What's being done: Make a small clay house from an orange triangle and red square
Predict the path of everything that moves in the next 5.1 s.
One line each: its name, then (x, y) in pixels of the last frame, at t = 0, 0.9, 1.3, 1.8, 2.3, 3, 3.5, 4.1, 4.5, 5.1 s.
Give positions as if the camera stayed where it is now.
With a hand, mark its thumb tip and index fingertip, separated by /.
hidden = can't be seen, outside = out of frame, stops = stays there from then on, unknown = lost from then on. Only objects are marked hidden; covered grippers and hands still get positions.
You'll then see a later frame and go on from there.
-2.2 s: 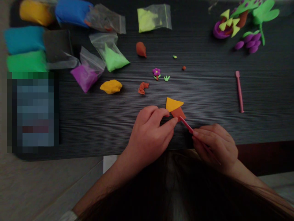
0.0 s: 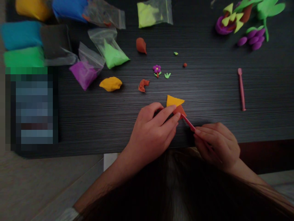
pink plastic clay knife: (200, 135) (199, 136) (198, 138) (197, 138) (196, 138) (196, 138) (207, 138) (221, 105) (223, 104) (213, 107)
left hand: (175, 127)/(181, 115) (175, 126)/(181, 116) (174, 126)/(180, 114) (172, 125)/(178, 116) (173, 126)/(179, 117) (174, 126)/(179, 117) (175, 126)/(178, 116) (176, 122)/(181, 113) (173, 119)/(179, 109) (174, 119)/(177, 110)
right hand: (195, 138)/(194, 135) (193, 139)/(194, 137) (195, 141)/(195, 139) (191, 141)/(192, 138) (191, 141)/(191, 138) (191, 141)/(191, 139) (199, 142)/(200, 136) (214, 106)/(212, 106) (215, 105)/(211, 102) (201, 110)/(197, 111)

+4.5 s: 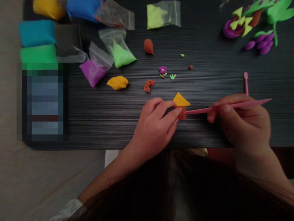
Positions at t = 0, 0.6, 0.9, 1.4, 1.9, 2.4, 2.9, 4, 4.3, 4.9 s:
pink plastic clay knife: (227, 107) (217, 110) (214, 111) (214, 110) (219, 107) (213, 109) (212, 115) (228, 88) (212, 90) (212, 90)
thin pink sculpting stick with rounded end: (247, 91) (247, 91) (247, 91) (247, 91) (247, 91) (247, 91) (247, 91) (247, 91) (247, 91) (274, 88)
left hand: (176, 120)/(183, 110) (177, 120)/(181, 111) (177, 121)/(180, 118) (177, 119)/(178, 118) (169, 116)/(178, 111) (170, 116)/(177, 112) (170, 117)/(177, 112) (170, 119)/(178, 113) (173, 119)/(180, 113) (179, 121)/(184, 116)
right hand: (220, 107)/(216, 105) (205, 112)/(201, 113) (205, 114)/(198, 114) (206, 115)/(200, 109) (204, 111)/(198, 109) (198, 114)/(193, 113) (195, 118)/(188, 115) (217, 96)/(220, 84) (241, 84)/(250, 68) (251, 93)/(255, 92)

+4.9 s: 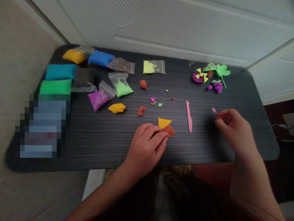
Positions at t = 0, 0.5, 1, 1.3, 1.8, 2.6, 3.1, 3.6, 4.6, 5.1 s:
thin pink sculpting stick with rounded end: (221, 117) (192, 169) (194, 162) (214, 137) (283, 138) (197, 134) (189, 136) (185, 137) (185, 137) (182, 136)
left hand: (164, 140)/(168, 136) (173, 157)/(175, 160) (170, 146)/(167, 157) (161, 143)/(165, 140) outside (157, 132)/(168, 127) (161, 134)/(169, 129) (163, 136)/(169, 129) stops
right hand: (215, 119)/(217, 118) (182, 157)/(180, 164) (176, 161)/(173, 154) (197, 133)/(191, 129) (268, 132)/(264, 128) (182, 136)/(179, 133) (178, 137)/(175, 136) stops

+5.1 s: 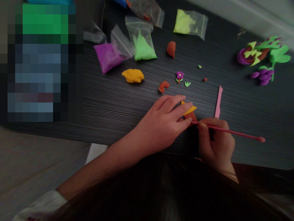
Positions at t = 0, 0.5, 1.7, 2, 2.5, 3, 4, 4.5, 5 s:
thin pink sculpting stick with rounded end: (228, 131) (225, 132) (233, 131) (230, 131) (229, 132) (235, 133) (229, 134) stops

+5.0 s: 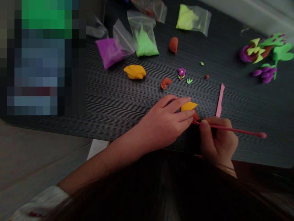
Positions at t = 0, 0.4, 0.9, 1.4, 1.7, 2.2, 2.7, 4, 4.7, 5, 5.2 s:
thin pink sculpting stick with rounded end: (230, 129) (237, 128) (232, 128) (233, 128) (237, 129) (230, 129) (236, 124) (240, 130) stops
left hand: (187, 123)/(195, 119) (187, 123)/(195, 119) (187, 123)/(196, 118) (186, 123)/(196, 118) (188, 122)/(193, 117) (188, 122)/(194, 117) (185, 122)/(193, 119) (166, 99)/(166, 96) (164, 86)/(158, 82) (171, 87)/(162, 83) (170, 87)/(165, 84)
right hand: (201, 124)/(200, 126) (207, 122)/(206, 122) (204, 123)/(202, 124) (206, 123)/(204, 124) (207, 123)/(206, 122) (203, 124)/(200, 122) (208, 124)/(206, 127) (217, 127)/(215, 126) (216, 126)/(213, 124) stops

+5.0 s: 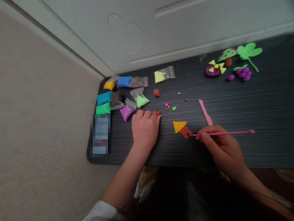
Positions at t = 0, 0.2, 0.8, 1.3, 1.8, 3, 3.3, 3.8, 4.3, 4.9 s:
thin pink sculpting stick with rounded end: (222, 133) (221, 133) (221, 132) (221, 132) (227, 126) (225, 115) stops
left hand: (162, 117)/(158, 116) (161, 117)/(160, 116) (156, 120)/(163, 114) (161, 121)/(162, 111) (164, 120)/(162, 115) (183, 138)/(181, 127) (183, 140)/(183, 130) (179, 139)/(185, 131) (180, 138)/(185, 131) (180, 144)/(184, 142)
right hand: (202, 136)/(198, 135) (202, 136)/(198, 135) (201, 135)/(198, 135) (202, 135)/(199, 135) (211, 132)/(207, 138) (197, 139)/(194, 130) (193, 141)/(191, 134) (191, 143)/(190, 135) (191, 143)/(189, 136) (194, 145)/(194, 141)

